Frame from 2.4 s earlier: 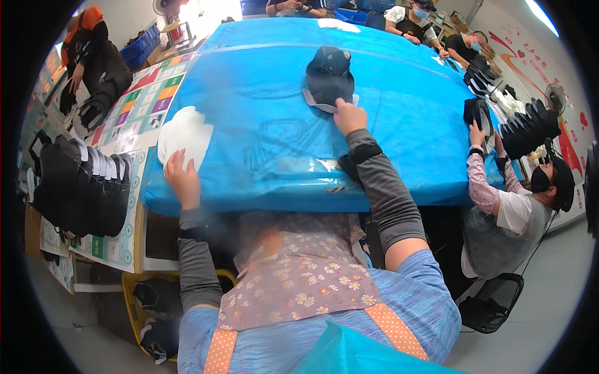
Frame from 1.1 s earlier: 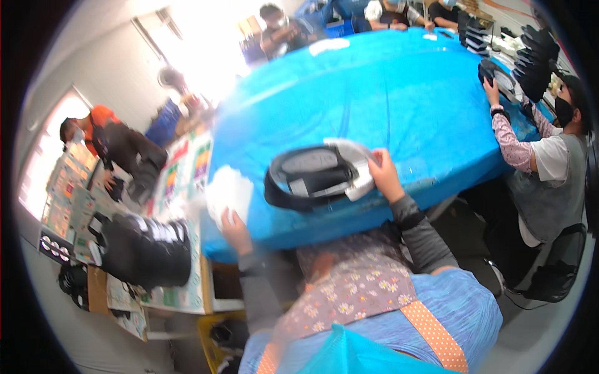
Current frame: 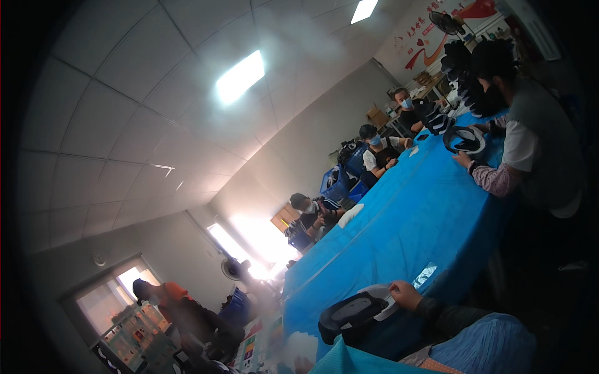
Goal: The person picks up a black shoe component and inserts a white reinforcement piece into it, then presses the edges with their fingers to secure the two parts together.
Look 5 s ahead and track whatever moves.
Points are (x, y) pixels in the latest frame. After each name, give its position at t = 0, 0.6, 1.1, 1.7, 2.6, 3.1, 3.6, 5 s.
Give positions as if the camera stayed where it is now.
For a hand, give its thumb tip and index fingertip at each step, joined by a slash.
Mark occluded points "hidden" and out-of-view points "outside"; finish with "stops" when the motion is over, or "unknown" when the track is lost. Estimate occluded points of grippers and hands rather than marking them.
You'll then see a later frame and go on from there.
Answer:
black shoe upper: (356, 313) (364, 315) (368, 315) (370, 314) (359, 315) (360, 315) (334, 311) (334, 311)
white reinforcement piece: (301, 350) (301, 350) (301, 350) (301, 350) (302, 350) (295, 353) (345, 333) (348, 334)
left hand: (303, 357)/(299, 356) (309, 361)/(303, 360) (310, 359)/(304, 356) (311, 358)/(305, 355) (302, 361)/(297, 359) (292, 366)/(292, 363) (317, 341)/(333, 332) (347, 338)/(323, 323)
right hand: (392, 291)/(392, 290) (400, 292)/(399, 291) (405, 286)/(404, 286) (408, 288)/(407, 287) (398, 292)/(397, 292) (401, 290)/(398, 286) (368, 317)/(357, 317) (371, 338)/(354, 309)

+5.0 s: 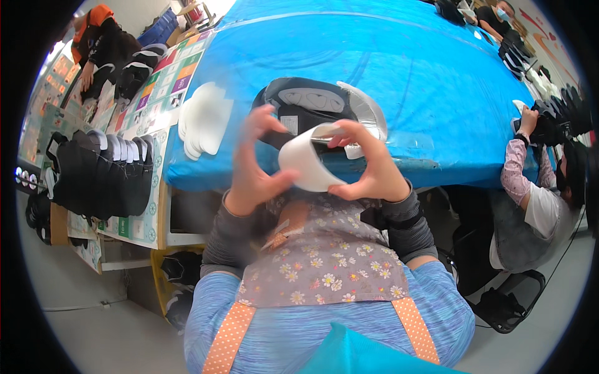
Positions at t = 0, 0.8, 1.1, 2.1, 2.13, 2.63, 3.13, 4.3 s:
black shoe upper: (316, 110) (304, 151) (307, 153) (307, 156) (308, 156) (312, 156) (309, 158) (311, 153)
white reinforcement piece: (305, 159) (272, 125) (255, 138) (247, 139) (248, 138) (245, 139) (245, 140) hidden
left hand: (299, 165)/(274, 112) (236, 126)/(239, 102) (238, 142)/(235, 115) (235, 152)/(231, 124) (235, 152)/(231, 124) (238, 154)/(231, 123) (243, 136)/(235, 127) (225, 137)/(245, 119)
right hand: (331, 186)/(335, 121) (280, 161)/(302, 115) (265, 170)/(283, 126) (264, 169)/(273, 124) (263, 170)/(273, 124) (261, 174)/(268, 129) (260, 174)/(265, 132) (262, 185)/(257, 171)

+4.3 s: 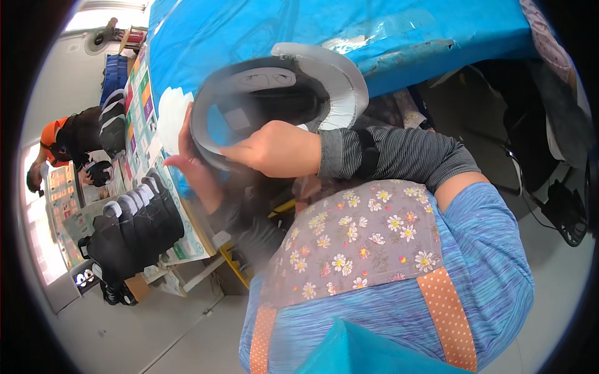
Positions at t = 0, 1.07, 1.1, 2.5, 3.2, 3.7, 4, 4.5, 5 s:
black shoe upper: (276, 105) (279, 105) (279, 105) (275, 128) (277, 126) (279, 126) (278, 125) (273, 120) (271, 117)
left hand: (177, 154)/(197, 112) (171, 161)/(189, 111) (171, 161)/(190, 111) (208, 103)/(200, 99) (211, 92)/(206, 90) (211, 105)/(205, 106) (212, 112)/(205, 112) (214, 115)/(208, 115) (218, 116)/(212, 115)
right hand: (251, 163)/(236, 154) (252, 168)/(231, 162) (251, 167)/(230, 162) (237, 65)/(230, 60) (227, 74)/(221, 70) (229, 76)/(224, 72) (233, 78)/(229, 73) (246, 71)/(247, 67) (254, 70)/(256, 64)

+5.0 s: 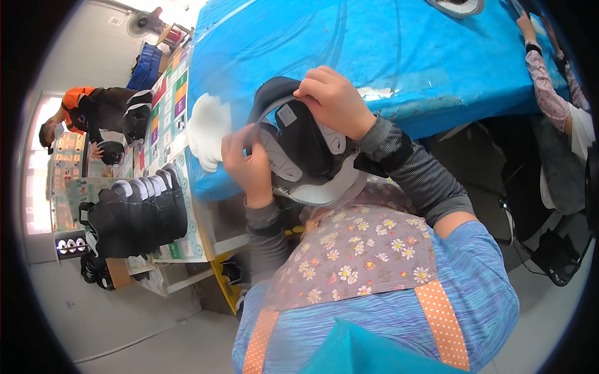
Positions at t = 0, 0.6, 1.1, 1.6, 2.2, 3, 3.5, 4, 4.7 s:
black shoe upper: (303, 142) (302, 142) (306, 139) (323, 131) (324, 133) (336, 144) (335, 145) (331, 149) (329, 152)
left hand: (256, 130)/(252, 128) (254, 130)/(249, 128) (258, 120)/(255, 116) (282, 82)/(280, 80) (280, 86)/(287, 69) (284, 93)/(290, 82) (285, 91)/(289, 79) (288, 85)/(282, 78) (291, 89)/(285, 73)
right hand: (299, 99)/(302, 95) (309, 97)/(313, 92) (312, 89)/(315, 84) (333, 72)/(333, 64) (328, 85)/(323, 64) (332, 95)/(310, 76) (323, 85)/(310, 75) (324, 79)/(318, 72) (310, 84)/(314, 82)

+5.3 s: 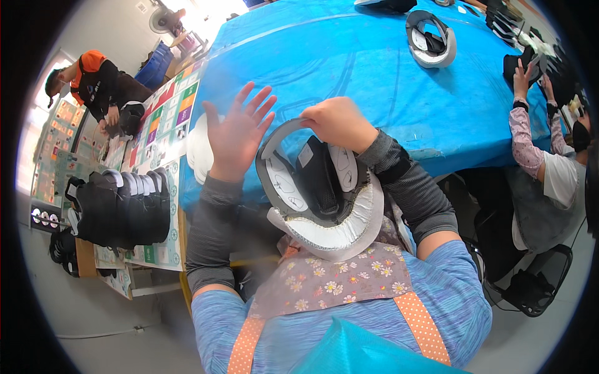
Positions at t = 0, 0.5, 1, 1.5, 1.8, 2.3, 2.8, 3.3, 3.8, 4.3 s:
left hand: (203, 99)/(255, 84) (172, 108)/(229, 59) (152, 139)/(179, 75) (150, 153)/(177, 81) (157, 153)/(190, 84) (154, 160)/(185, 88) (176, 139)/(205, 77) (322, 247)/(307, 223) (327, 216)/(318, 220) (329, 252)/(328, 238)
right hand: (305, 127)/(305, 120) (285, 190)/(240, 141) (297, 208)/(251, 171) (293, 210)/(247, 167) (293, 204)/(246, 163) (295, 206)/(246, 179) (289, 200)/(284, 190) (315, 225)/(311, 220) (324, 242)/(320, 231) (340, 258)/(333, 252)

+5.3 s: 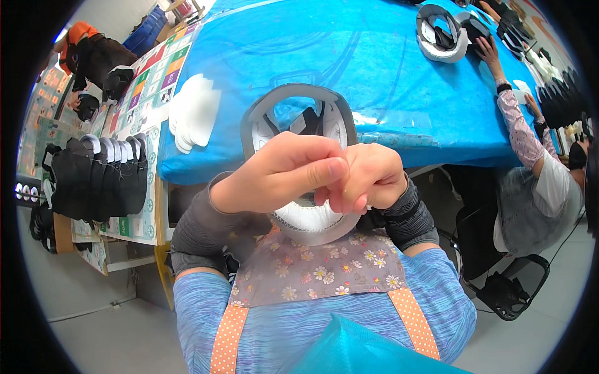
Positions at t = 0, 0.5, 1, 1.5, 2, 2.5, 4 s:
left hand: (344, 185)/(341, 186) (350, 191)/(347, 189) (357, 191)/(342, 190) (309, 159)/(314, 167) (194, 183)/(187, 174) (255, 118)/(246, 99) (267, 110)/(258, 108)
right hand: (348, 207)/(345, 207) (358, 208)/(353, 206) (357, 196)/(352, 197) (369, 198)/(362, 199) (415, 169)/(415, 167) (358, 98)/(352, 83) (329, 99)/(335, 95)

